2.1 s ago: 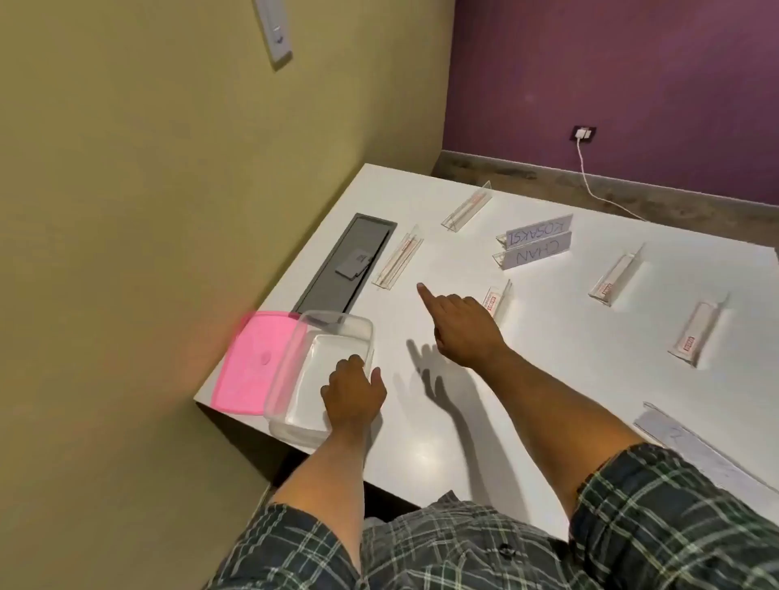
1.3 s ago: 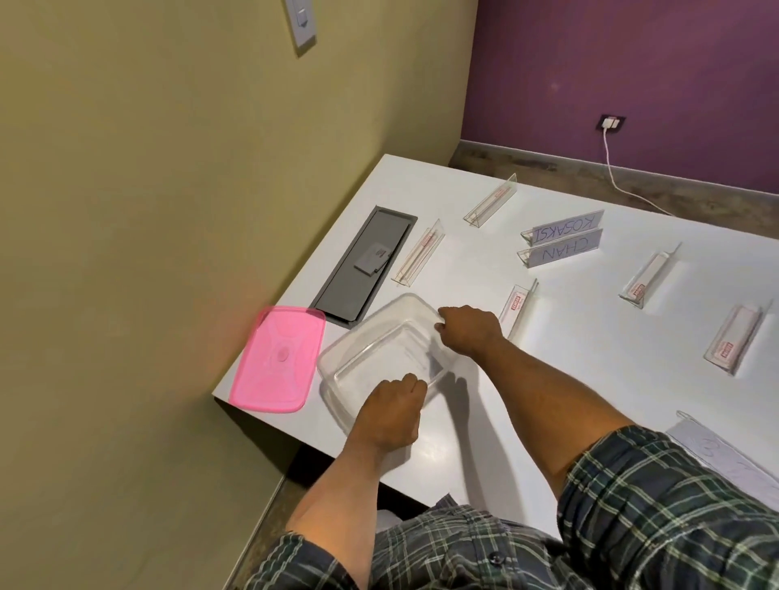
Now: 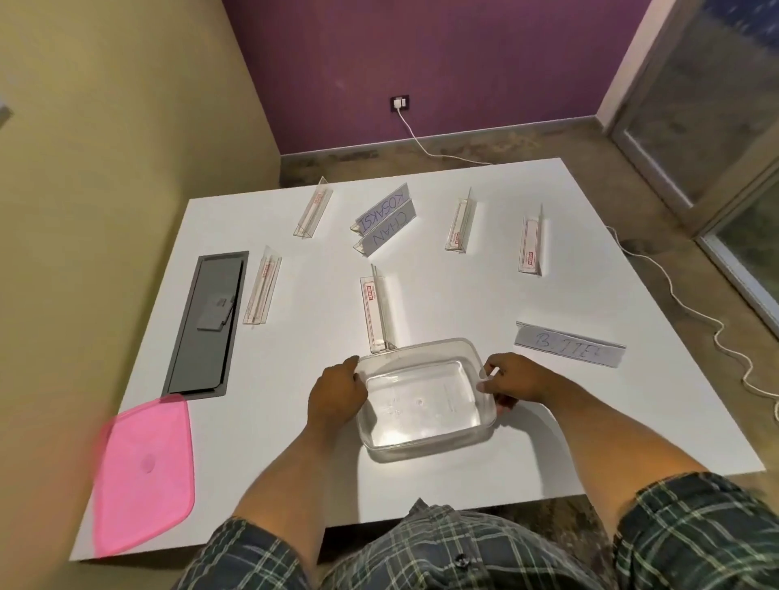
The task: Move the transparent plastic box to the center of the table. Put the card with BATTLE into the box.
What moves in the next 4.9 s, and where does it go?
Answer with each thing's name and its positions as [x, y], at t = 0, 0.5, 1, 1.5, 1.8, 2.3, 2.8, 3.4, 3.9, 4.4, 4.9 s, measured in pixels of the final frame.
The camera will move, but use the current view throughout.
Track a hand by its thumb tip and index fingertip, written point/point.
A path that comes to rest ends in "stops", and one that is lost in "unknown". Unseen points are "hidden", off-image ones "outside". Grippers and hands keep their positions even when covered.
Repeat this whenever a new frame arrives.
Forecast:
BATTLE name card: [570, 346] [570, 346] [570, 346] [570, 346] [571, 347] [553, 341] [471, 333] [413, 383] [416, 404] [413, 393] [418, 385]
left hand: [355, 377]/[361, 367] [360, 374]/[357, 358] [470, 335]/[468, 315] [521, 342]/[514, 310] [530, 341]/[520, 319] [510, 321]/[511, 320] [435, 331]/[416, 330] [363, 390]/[359, 384] [372, 395]/[373, 389] [386, 391]/[376, 380] [378, 390]/[369, 359]
right hand: [483, 390]/[491, 384] [476, 384]/[491, 387] [567, 368]/[567, 369] [612, 374]/[646, 353] [601, 366]/[631, 346] [596, 367]/[610, 327] [513, 351]/[515, 321] [459, 386]/[457, 363] [457, 372]/[444, 367] [468, 373]/[463, 378] [462, 364]/[455, 345]

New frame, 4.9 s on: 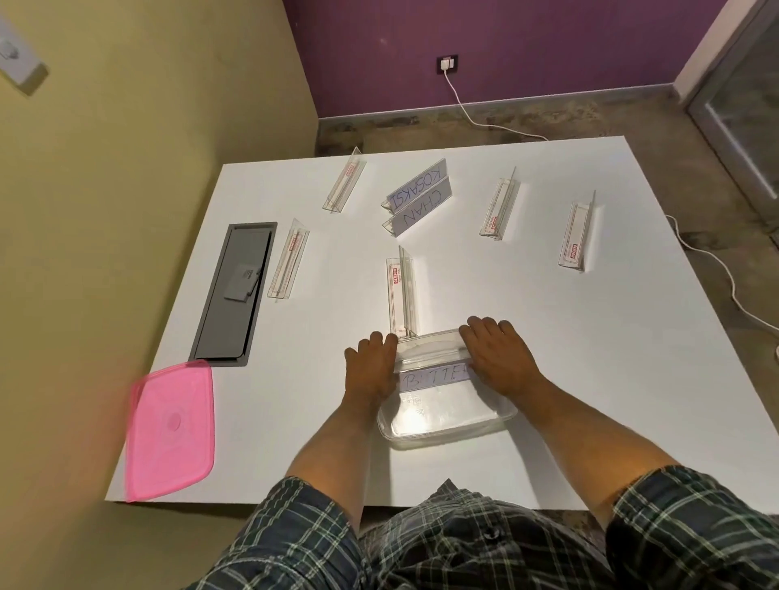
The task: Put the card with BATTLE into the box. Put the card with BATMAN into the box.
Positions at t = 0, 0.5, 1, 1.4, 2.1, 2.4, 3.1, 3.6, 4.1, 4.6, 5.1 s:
BATMAN name card: [397, 294] [397, 294] [397, 294] [397, 294] [395, 280] [400, 280] [412, 270] [422, 300] [437, 368] [435, 402] [435, 414]
left hand: [393, 378]/[387, 346] [395, 374]/[391, 342] [393, 363]/[392, 340] [414, 357]/[389, 341] [405, 313]/[401, 320] [388, 308]/[392, 309] [373, 292]/[383, 287] [374, 309]/[385, 310] [382, 358]/[402, 365] [390, 404]/[394, 392] [381, 401]/[390, 392]
right hand: [484, 362]/[479, 341] [491, 386]/[486, 352] [487, 374]/[483, 347] [457, 361]/[477, 342] [419, 317]/[412, 303] [423, 313]/[414, 298] [435, 286]/[459, 227] [453, 310]/[451, 253] [481, 381]/[467, 341] [479, 409]/[478, 380] [481, 411]/[482, 389]

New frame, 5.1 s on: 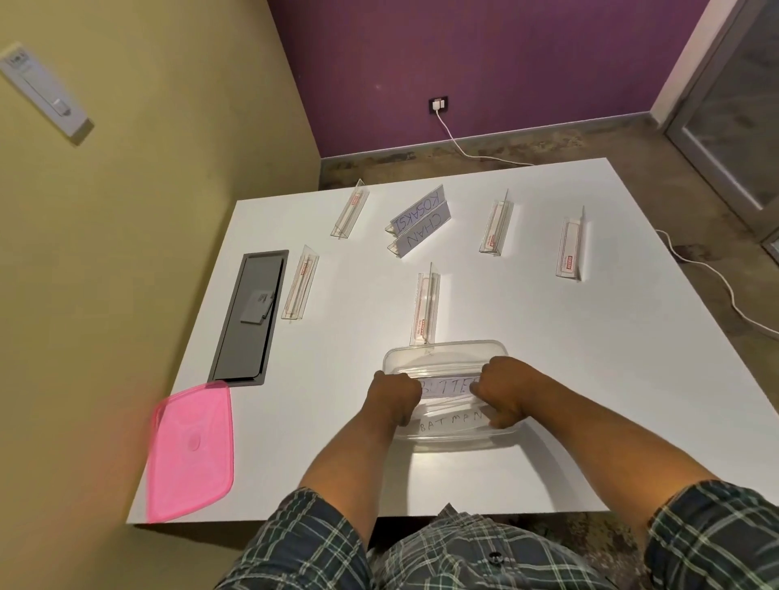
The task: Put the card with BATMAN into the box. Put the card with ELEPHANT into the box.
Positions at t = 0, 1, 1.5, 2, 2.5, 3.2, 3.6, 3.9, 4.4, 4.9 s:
ELEPHANT name card: [425, 307] [425, 307] [425, 307] [424, 296] [430, 289] [425, 304] [437, 340] [449, 361] [448, 378] [447, 388]
left hand: [396, 409]/[404, 401] [425, 379]/[398, 393] [407, 320]/[409, 329] [426, 327]/[420, 333] [400, 298]/[408, 302] [384, 317]/[392, 315] [397, 328]/[390, 334] [426, 350]/[409, 355] [408, 392]/[410, 375] [395, 380]/[402, 379]
right hand: [492, 414]/[492, 394] [471, 414]/[485, 395] [458, 301]/[463, 290] [450, 280]/[443, 259] [454, 275]/[445, 244] [460, 308]/[453, 274] [472, 355]/[478, 332] [486, 380]/[491, 355] [481, 395]/[481, 359] [486, 392]/[478, 361]

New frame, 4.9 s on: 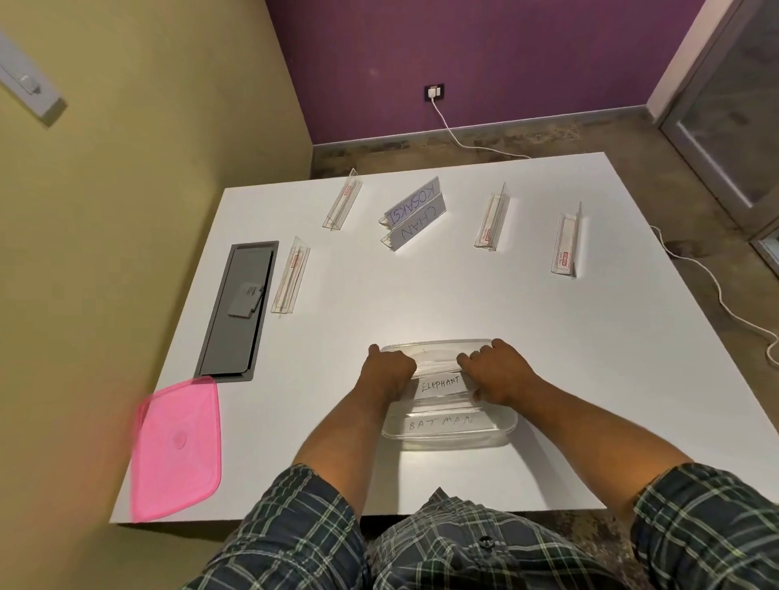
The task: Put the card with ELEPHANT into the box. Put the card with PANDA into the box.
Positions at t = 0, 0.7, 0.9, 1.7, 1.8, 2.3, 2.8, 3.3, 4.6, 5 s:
PANDA name card: [291, 276] [291, 276] [291, 276] [290, 274] [291, 275] [298, 277] [301, 277] [341, 278] [448, 337] [448, 372]
left hand: [387, 377]/[395, 376] [395, 368]/[396, 368] [397, 357]/[388, 360] [286, 306]/[276, 307] [287, 306]/[273, 308] [281, 300]/[283, 303] [273, 299]/[279, 297] [302, 304]/[313, 300] [399, 322]/[400, 326] [399, 380]/[406, 372]
right hand: [480, 390]/[472, 359] [464, 377]/[471, 369] [441, 360]/[454, 356] [318, 278]/[322, 258] [310, 267]/[315, 246] [316, 257]/[315, 239] [338, 256]/[339, 249] [380, 247]/[364, 230] [483, 353]/[484, 323] [489, 389]/[485, 353]

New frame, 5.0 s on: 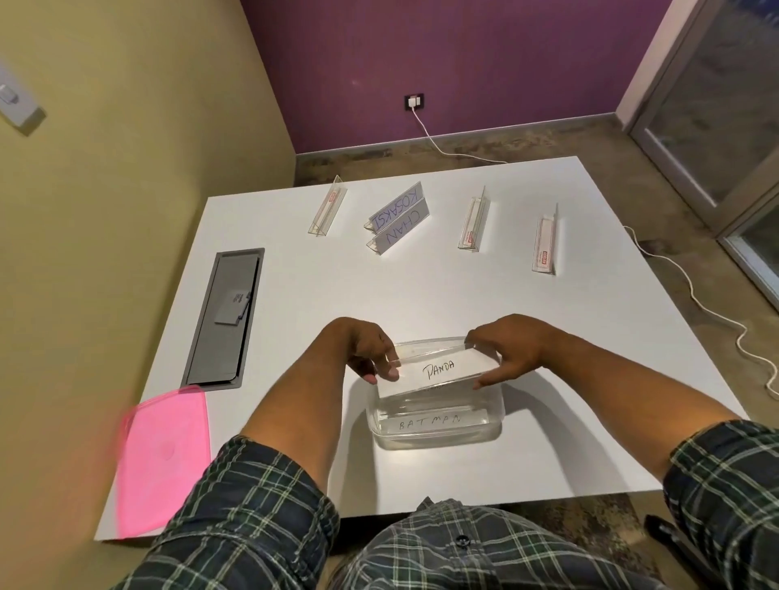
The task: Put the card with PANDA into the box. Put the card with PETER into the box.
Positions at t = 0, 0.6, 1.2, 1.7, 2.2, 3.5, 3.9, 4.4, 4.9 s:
PANDA name card: [437, 370] [437, 407] [433, 419] stops
PETER name card: [547, 241] [547, 241] [547, 241] [547, 241] [547, 241] [555, 239] [526, 244] [437, 293] [433, 332]
left hand: [389, 379]/[395, 371] [392, 411]/[394, 399] [397, 408]/[398, 395] [433, 332]/[419, 340] [506, 280]/[498, 288] [536, 258]/[541, 260] [504, 278]/[507, 271] [379, 281]/[394, 271] [369, 320]/[377, 323]
right hand: [476, 383]/[472, 349] [478, 418]/[471, 385] [474, 409]/[466, 394] [489, 323]/[495, 327] [577, 274]/[569, 262] [555, 258]/[559, 235] [520, 275]/[522, 246] [474, 323]/[463, 286] [483, 343]/[460, 326]

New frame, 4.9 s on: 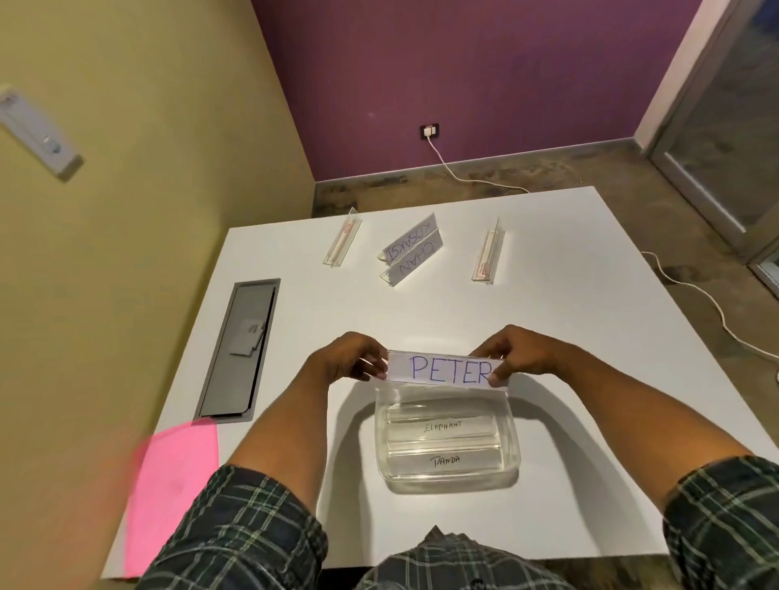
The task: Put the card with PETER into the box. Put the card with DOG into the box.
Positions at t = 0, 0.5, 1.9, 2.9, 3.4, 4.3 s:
PETER name card: [446, 370] [446, 403] [437, 423] [450, 422] stops
DOG name card: [488, 253] [488, 253] [488, 253] [488, 253] [488, 251] [479, 277]
left hand: [379, 359]/[388, 362] [395, 401]/[396, 399] [408, 401]/[383, 399] [460, 289]/[457, 285] [490, 267]/[485, 270] [450, 285]/[459, 283]
right hand: [496, 386]/[473, 366] [497, 409]/[475, 395] [465, 412]/[468, 401] [514, 275]/[508, 263] [499, 286]/[508, 259] [508, 278]/[530, 250]

